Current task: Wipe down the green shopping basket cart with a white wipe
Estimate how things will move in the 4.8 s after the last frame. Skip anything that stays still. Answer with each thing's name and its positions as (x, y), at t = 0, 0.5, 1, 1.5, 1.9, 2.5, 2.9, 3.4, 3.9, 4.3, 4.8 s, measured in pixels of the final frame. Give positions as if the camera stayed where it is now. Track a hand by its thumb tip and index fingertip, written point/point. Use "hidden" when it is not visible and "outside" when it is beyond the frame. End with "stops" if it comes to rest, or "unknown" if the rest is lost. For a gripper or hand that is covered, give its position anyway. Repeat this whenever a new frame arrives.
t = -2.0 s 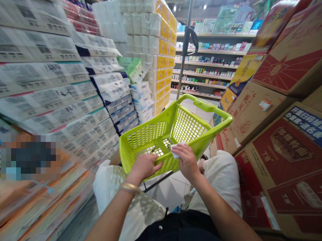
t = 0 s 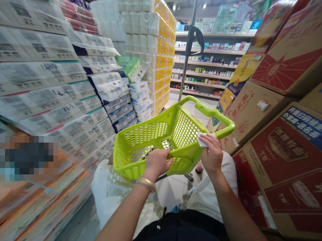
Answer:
white wipe: (202, 139) (199, 141) (196, 141) (191, 144) (183, 150) (188, 146) (183, 149) (178, 152) (180, 150) (182, 150) (185, 148)
right hand: (207, 145)/(197, 138) (204, 146)/(194, 139) (201, 147)/(192, 138) (197, 149)/(186, 143) (188, 153)/(177, 150) (194, 150)/(183, 147) (189, 152)/(178, 149) (184, 155)/(173, 153) (187, 154)/(175, 151) (188, 154)/(177, 151) (192, 153)/(180, 149)

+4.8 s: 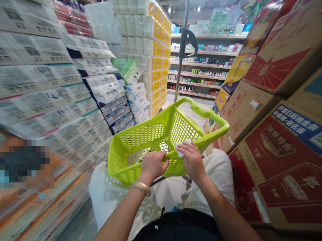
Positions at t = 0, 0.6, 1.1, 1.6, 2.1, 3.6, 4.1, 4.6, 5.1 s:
green shopping basket cart: (163, 141) (163, 142) (163, 142) (164, 141) (169, 138) (166, 133) stops
white wipe: (181, 148) (174, 152) (182, 147) (193, 142) (196, 143) (210, 147) (207, 142) (205, 142) (197, 150)
left hand: (167, 159)/(164, 158) (167, 159)/(164, 159) (167, 159)/(164, 159) (162, 152)/(156, 154) (172, 150)/(175, 136) (182, 153)/(184, 138) (189, 156)/(190, 146) (189, 157)/(190, 147) (188, 157)/(188, 148)
right hand: (188, 152)/(176, 148) (180, 155)/(169, 153) (187, 151)/(176, 148) (199, 147)/(188, 143) (202, 150)/(191, 145) (214, 152)/(206, 147) (211, 149)/(203, 143) (209, 148)/(202, 145) (201, 156)/(192, 156)

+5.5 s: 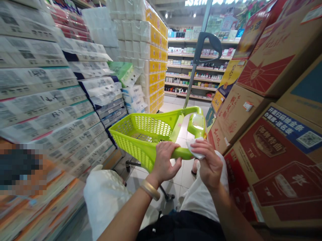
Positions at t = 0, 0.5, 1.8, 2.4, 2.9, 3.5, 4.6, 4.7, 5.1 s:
green shopping basket cart: (161, 135) (161, 134) (158, 134) (161, 131) (159, 130) stops
white wipe: (194, 149) (188, 153) (179, 148) (182, 127) (170, 126) (175, 128) (168, 144) (168, 143) (173, 138)
left hand: (180, 158)/(180, 151) (180, 155)/(179, 151) (157, 147)/(160, 156) (176, 155)/(167, 152) (175, 151)/(165, 149) (173, 151)/(163, 148) stops
right hand: (199, 153)/(192, 152) (194, 158)/(185, 159) (187, 151)/(176, 151) (186, 129)/(175, 129) (176, 128)/(170, 132) (182, 129)/(170, 128) (173, 153)/(163, 146) (169, 156)/(162, 147) (175, 143)/(168, 134)

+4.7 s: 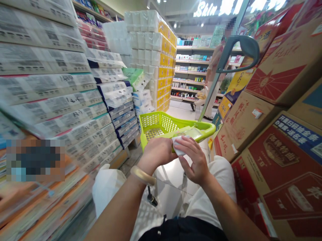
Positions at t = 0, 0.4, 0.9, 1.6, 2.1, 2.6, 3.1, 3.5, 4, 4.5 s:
white wipe: (178, 145) (182, 141) (178, 138) (173, 138) (176, 133) (184, 133) (183, 137) (186, 135) (174, 138) (176, 132)
right hand: (178, 158)/(172, 149) (184, 145)/(178, 136) (183, 141)/(175, 135) (177, 137)/(170, 136) (179, 133)/(173, 133) (183, 133)/(178, 130) (186, 138)/(180, 133) (188, 137)/(182, 132) (177, 140)/(171, 136) (178, 131)/(173, 132)

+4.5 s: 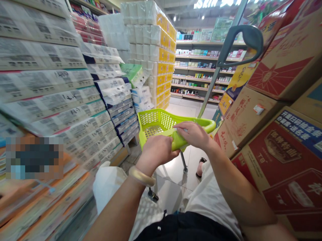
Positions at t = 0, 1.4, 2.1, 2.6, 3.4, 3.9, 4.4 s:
white wipe: (176, 129) (194, 134) (182, 135) (183, 134) (166, 135) (189, 139) (200, 135)
left hand: (178, 151)/(168, 147) (178, 152)/(168, 147) (173, 152)/(164, 149) (170, 154)/(158, 152) (166, 154)/(153, 153) (165, 141)/(163, 128) (185, 152)/(181, 130)
right hand: (178, 128)/(172, 129) (192, 134)/(186, 129) (184, 137)/(178, 131) (184, 134)/(179, 130) (168, 137)/(162, 134) (189, 139)/(186, 130) (198, 136)/(194, 131)

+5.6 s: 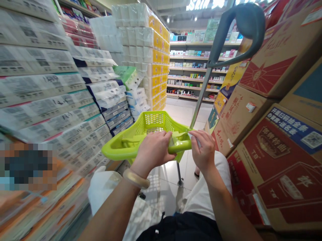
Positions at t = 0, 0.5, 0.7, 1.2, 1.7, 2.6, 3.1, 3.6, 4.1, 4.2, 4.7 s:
white wipe: (193, 137) (193, 137) (186, 144) (191, 139) (196, 137) (197, 138) (194, 144) (189, 146) (186, 145) (189, 147) (196, 139)
right hand: (192, 138)/(186, 134) (192, 136)/(186, 134) (185, 141)/(179, 138) (191, 138)/(185, 136) (197, 137)/(191, 133) (197, 137)/(192, 133) (191, 141)/(186, 136) (189, 146)/(184, 138) (189, 148)/(183, 142) (189, 149)/(184, 141) (194, 146)/(190, 138)

